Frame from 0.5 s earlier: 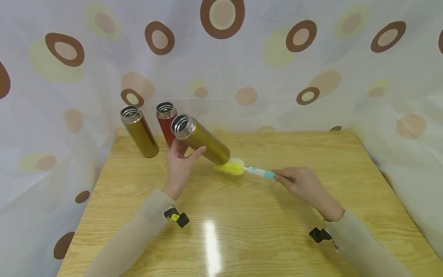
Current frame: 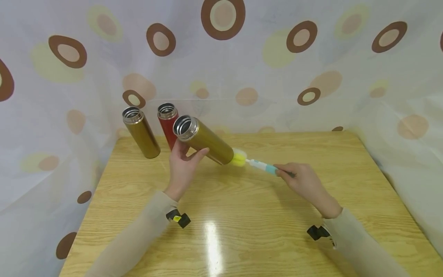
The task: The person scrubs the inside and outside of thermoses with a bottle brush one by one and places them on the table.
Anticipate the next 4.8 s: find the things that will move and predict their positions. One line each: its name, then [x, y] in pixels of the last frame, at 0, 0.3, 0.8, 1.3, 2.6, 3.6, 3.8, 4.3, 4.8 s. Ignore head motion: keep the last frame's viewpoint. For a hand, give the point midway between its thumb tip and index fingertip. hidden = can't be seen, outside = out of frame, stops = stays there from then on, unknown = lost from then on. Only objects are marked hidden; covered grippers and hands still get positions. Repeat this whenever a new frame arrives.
gold metal thermos: [204, 141] [202, 139] [202, 139] [201, 140] [193, 136] [197, 135] [202, 140] [200, 136] [198, 137]
bottle brush with yellow sponge head: [255, 163] [253, 169] [255, 164] [256, 162] [257, 167] [262, 166] [265, 162] [254, 170] [267, 168]
left hand: [207, 140] [204, 137] [204, 137] [203, 139] [195, 137] [199, 136] [203, 138] [202, 135] [200, 135]
right hand: [277, 170] [276, 173] [277, 169] [279, 169] [281, 172] [285, 171] [288, 169] [278, 175] [290, 176]

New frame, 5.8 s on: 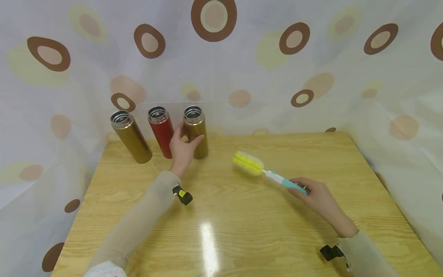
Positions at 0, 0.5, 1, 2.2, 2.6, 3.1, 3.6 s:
bottle brush with yellow sponge head: [271, 175] [269, 174] [271, 176] [285, 171] [307, 169] [331, 166] [331, 166]
left hand: [201, 128] [200, 127] [200, 126] [193, 165] [188, 172] [186, 175] [184, 175]
right hand: [291, 185] [289, 185] [291, 185] [305, 183] [324, 182] [343, 181] [342, 184]

